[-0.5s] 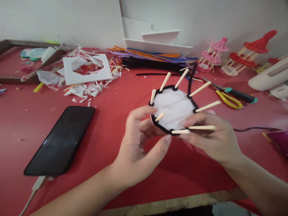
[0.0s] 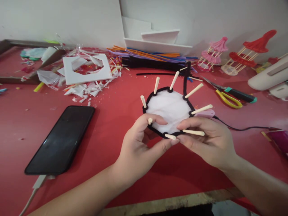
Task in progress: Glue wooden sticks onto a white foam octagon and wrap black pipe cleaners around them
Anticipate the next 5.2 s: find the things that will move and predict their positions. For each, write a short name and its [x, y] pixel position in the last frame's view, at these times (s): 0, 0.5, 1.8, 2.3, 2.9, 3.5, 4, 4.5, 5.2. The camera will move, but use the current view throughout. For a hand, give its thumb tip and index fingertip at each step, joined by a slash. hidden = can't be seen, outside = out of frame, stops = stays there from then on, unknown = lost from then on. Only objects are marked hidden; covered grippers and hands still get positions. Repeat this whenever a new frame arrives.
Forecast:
white foam octagon with wooden sticks and black pipe cleaner: [168, 112] [167, 113] [157, 109] [150, 105] [162, 112] [162, 113] [153, 105] stops
left hand: [177, 141]/[167, 127] [173, 141]/[165, 137] [169, 135]/[159, 133] [163, 128]/[150, 126] [167, 140]/[165, 137] [170, 138]/[164, 137] [166, 128]/[153, 127] stops
right hand: [178, 135]/[178, 131] [179, 135]/[177, 130] [187, 126]/[185, 126] [195, 116]/[192, 129] [183, 132]/[173, 133] [193, 143]/[189, 151] [186, 132]/[182, 133] [189, 130]/[183, 133] [175, 135]/[173, 131]

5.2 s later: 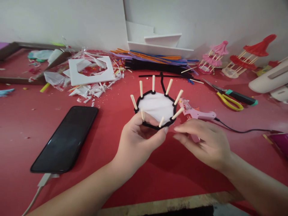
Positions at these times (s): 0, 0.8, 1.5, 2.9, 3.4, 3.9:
white foam octagon with wooden sticks and black pipe cleaner: [156, 108] [167, 113] [163, 113] [134, 94] [125, 89] [134, 94]
left hand: [167, 131]/[157, 128] [173, 141]/[165, 139] [172, 139]/[164, 138] [145, 111]/[131, 111] [139, 107]/[123, 108] [150, 117]/[133, 118]
right hand: [177, 135]/[175, 132] [194, 137]/[189, 131] [192, 127]/[192, 139] [154, 111]/[154, 104] [135, 146]/[151, 113] unknown

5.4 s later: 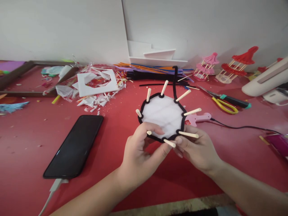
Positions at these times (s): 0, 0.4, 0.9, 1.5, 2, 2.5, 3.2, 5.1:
white foam octagon with wooden sticks and black pipe cleaner: [162, 117] [161, 116] [168, 125] [172, 123] [171, 109] [165, 113] [166, 114] [170, 123]
pink hot glue gun: [193, 118] [193, 118] [193, 118] [193, 118] [193, 118] [193, 118] [193, 118] [234, 124]
left hand: [170, 144]/[164, 137] [166, 139]/[158, 126] [168, 145]/[161, 120] [170, 147]/[159, 115] [156, 123]/[149, 109] [159, 133]/[145, 107] [167, 133]/[147, 107] [168, 141]/[159, 114]
right hand: [175, 139]/[177, 143] [184, 135]/[177, 136] [187, 116]/[185, 118] [187, 113]/[183, 117] [186, 119]/[189, 118] [178, 129]/[177, 126] [178, 140]/[173, 134] [217, 125]/[211, 127]

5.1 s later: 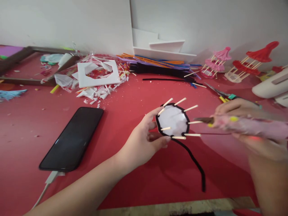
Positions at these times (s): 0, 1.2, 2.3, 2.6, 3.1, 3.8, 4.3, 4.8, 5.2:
white foam octagon with wooden sticks and black pipe cleaner: [173, 121] [174, 122] [177, 123] [178, 123] [179, 124] [179, 125] [177, 122] [160, 107] [157, 107]
pink hot glue gun: [248, 127] [211, 139] [214, 139] [217, 139] [217, 138] [217, 140] [213, 143] [209, 128] [206, 120]
left hand: [170, 139]/[162, 110] [168, 139]/[166, 110] [170, 142]/[171, 113] [171, 142]/[172, 112] [172, 144]/[171, 114] [172, 144]/[172, 114] [172, 140]/[168, 111] [162, 124]/[144, 100] [159, 121]/[142, 102]
right hand: [226, 126]/[218, 128] [208, 136]/[210, 140] [211, 138]/[215, 143] [212, 137]/[219, 143] [210, 133]/[210, 138] [211, 135]/[216, 141] [210, 137]/[215, 145] unknown

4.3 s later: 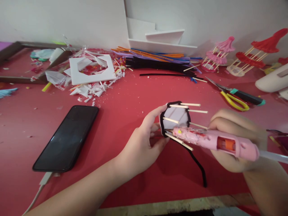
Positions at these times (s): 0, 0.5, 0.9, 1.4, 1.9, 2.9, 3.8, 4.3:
white foam octagon with wooden sticks and black pipe cleaner: [176, 119] [157, 104] [154, 104] [155, 107] [167, 116] [174, 128] [174, 131] [177, 134]
pink hot glue gun: [213, 141] [206, 120] [203, 111] stops
left hand: [170, 138]/[166, 108] [159, 122]/[140, 97] [156, 119]/[139, 99] [157, 121]/[140, 100] [166, 132]/[155, 105] [165, 131]/[163, 113] [168, 133]/[169, 122] [171, 136]/[174, 125]

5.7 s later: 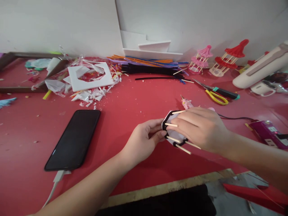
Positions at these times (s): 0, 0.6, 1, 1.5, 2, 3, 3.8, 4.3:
white foam octagon with wooden sticks and black pipe cleaner: [174, 128] [173, 127] [169, 124] [170, 123] [169, 124] [171, 120] [171, 119] [173, 125]
left hand: [169, 132]/[172, 120] [167, 132]/[172, 121] [166, 129]/[168, 121] [164, 131]/[167, 121] [164, 129]/[167, 122] [164, 128]/[165, 124] [164, 129]/[167, 119] [165, 128]/[166, 134]
right hand: [174, 126]/[173, 126] [171, 127]/[174, 129] [174, 126]/[170, 130] [171, 123]/[165, 124] [169, 124]/[165, 126] [169, 118]/[169, 118] [169, 119]/[171, 119] [171, 123]/[173, 126]

